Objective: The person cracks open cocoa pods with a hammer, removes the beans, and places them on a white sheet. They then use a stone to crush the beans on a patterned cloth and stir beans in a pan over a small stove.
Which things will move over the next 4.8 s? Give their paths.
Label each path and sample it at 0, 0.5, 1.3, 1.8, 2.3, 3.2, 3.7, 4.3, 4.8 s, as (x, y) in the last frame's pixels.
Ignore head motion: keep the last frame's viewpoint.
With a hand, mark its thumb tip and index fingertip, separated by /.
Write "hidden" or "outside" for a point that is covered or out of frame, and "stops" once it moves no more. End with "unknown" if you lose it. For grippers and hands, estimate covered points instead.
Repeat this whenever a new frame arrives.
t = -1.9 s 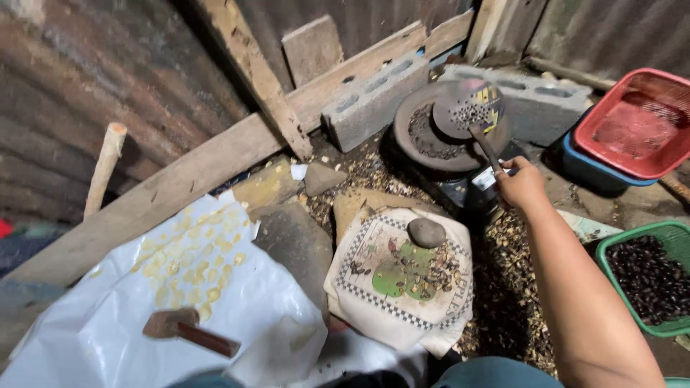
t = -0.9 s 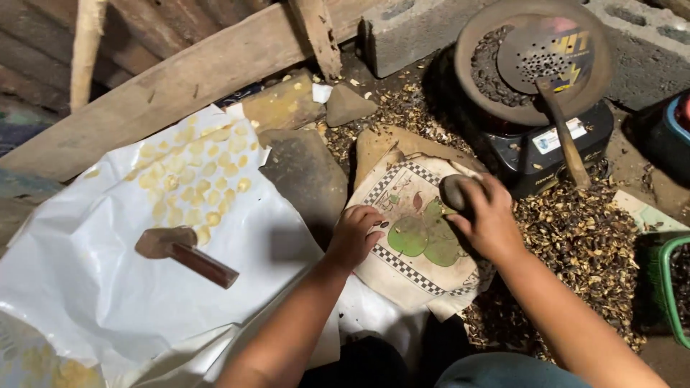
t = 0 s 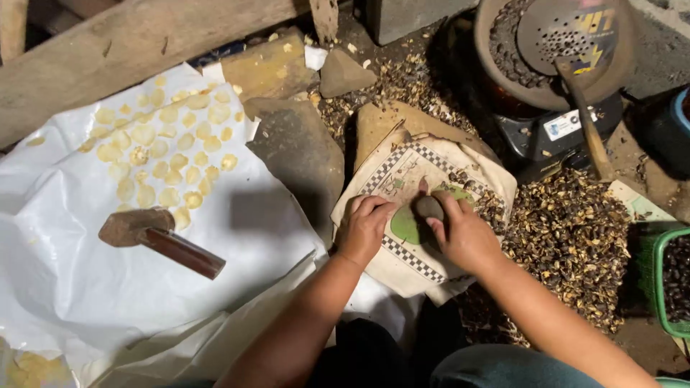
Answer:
round grey-brown stone: (430, 209) (428, 222) (422, 223) (418, 209) (421, 218) (440, 200) (420, 198) (416, 196) (441, 203)
left hand: (391, 217)/(396, 206) (400, 217)/(409, 201) (395, 216)/(396, 210) (392, 219)/(394, 211) (399, 214)/(399, 207) (402, 212)/(401, 206) (416, 239)/(391, 192) (413, 243)/(399, 195) (408, 212)/(415, 206)
right hand: (432, 223)/(437, 195) (432, 237)/(434, 210) (425, 239)/(423, 210) (423, 225)/(426, 196) (426, 240)/(429, 207) (440, 214)/(447, 191) (424, 215)/(427, 186) (419, 214)/(426, 190) (442, 214)/(450, 191)

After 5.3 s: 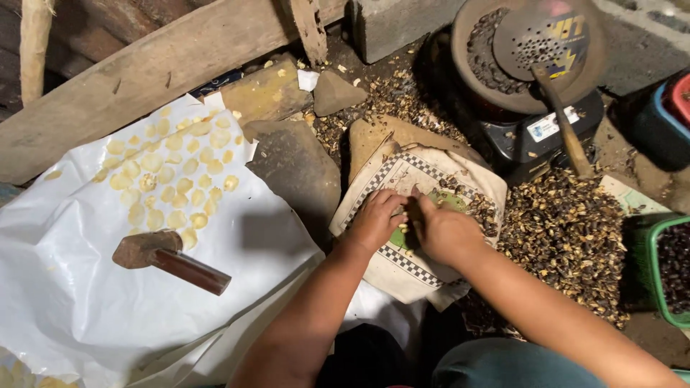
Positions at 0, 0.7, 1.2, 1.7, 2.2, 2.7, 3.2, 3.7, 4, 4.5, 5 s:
round grey-brown stone: (418, 211) (503, 192) stops
hammer with dark brown handle: (169, 260) (169, 260) (169, 260) (169, 260) (169, 260) (148, 287) (244, 228) (273, 217) (233, 197) (251, 207) (171, 239)
handful of pale shelled kernels: hidden hidden (381, 232) (391, 257) (130, 267) hidden hidden hidden hidden hidden hidden
left hand: (405, 220)/(407, 203) (405, 222)/(408, 213) (382, 221)/(389, 217) (386, 237)/(395, 233) (134, 237)/(157, 212) (113, 274)/(120, 262) (262, 204)/(265, 199) (238, 210)/(234, 202) (206, 216)/(197, 207) (201, 214)/(203, 207) (259, 202)/(250, 182)
right hand: (419, 230)/(422, 206) (416, 253)/(413, 246) (414, 247)/(414, 243) (418, 251)/(414, 236) (551, 301)/(539, 284) (199, 269)/(203, 250) (290, 222)/(306, 207) (298, 209)/(323, 202) (271, 197)/(295, 183) (283, 212)/(311, 202) (254, 218)/(251, 231)

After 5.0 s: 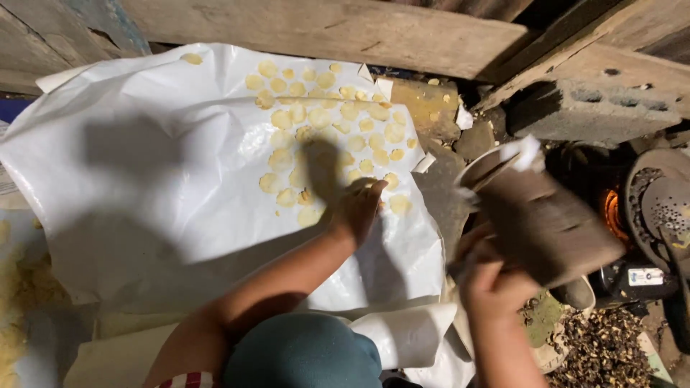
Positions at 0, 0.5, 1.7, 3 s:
hammer with dark brown handle: (523, 239) (409, 219) (387, 237) (377, 236)
left hand: (378, 203)/(384, 182) (321, 201)/(320, 193) (318, 202)/(318, 194) (324, 199)/(307, 164)
right hand: (480, 238)/(466, 247) (397, 224)/(413, 224) (379, 239)/(399, 239) (371, 246)/(390, 241)

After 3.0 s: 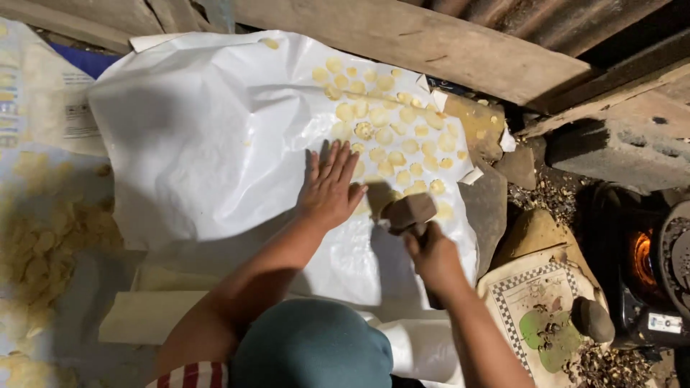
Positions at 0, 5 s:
perforated metal skimmer with wooden handle: (682, 264) outside
hammer with dark brown handle: (417, 230) (358, 223)
left hand: (365, 190)/(354, 155) (439, 279)/(471, 231)
right hand: (404, 241)/(423, 239) (655, 315)/(665, 302)

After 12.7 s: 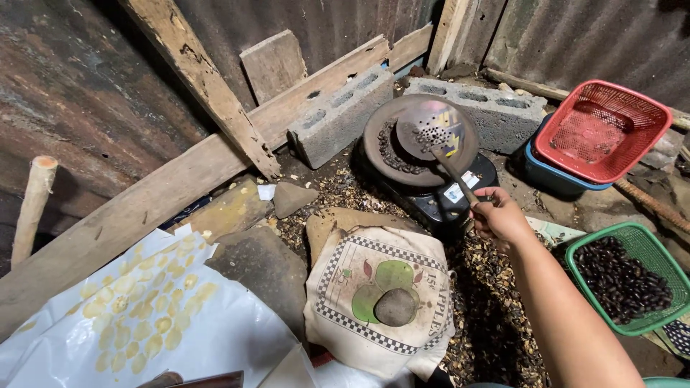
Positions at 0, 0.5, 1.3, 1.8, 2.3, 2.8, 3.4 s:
perforated metal skimmer with wooden handle: (438, 145) (432, 149) (441, 148) (417, 174) (462, 148) (440, 148) (452, 160)
right hand: (475, 205)/(478, 194) (473, 202)/(476, 192) (480, 205)/(481, 194) (499, 247)/(497, 225) (496, 205)/(498, 190) (464, 216)/(470, 203) (413, 302)/(406, 292)

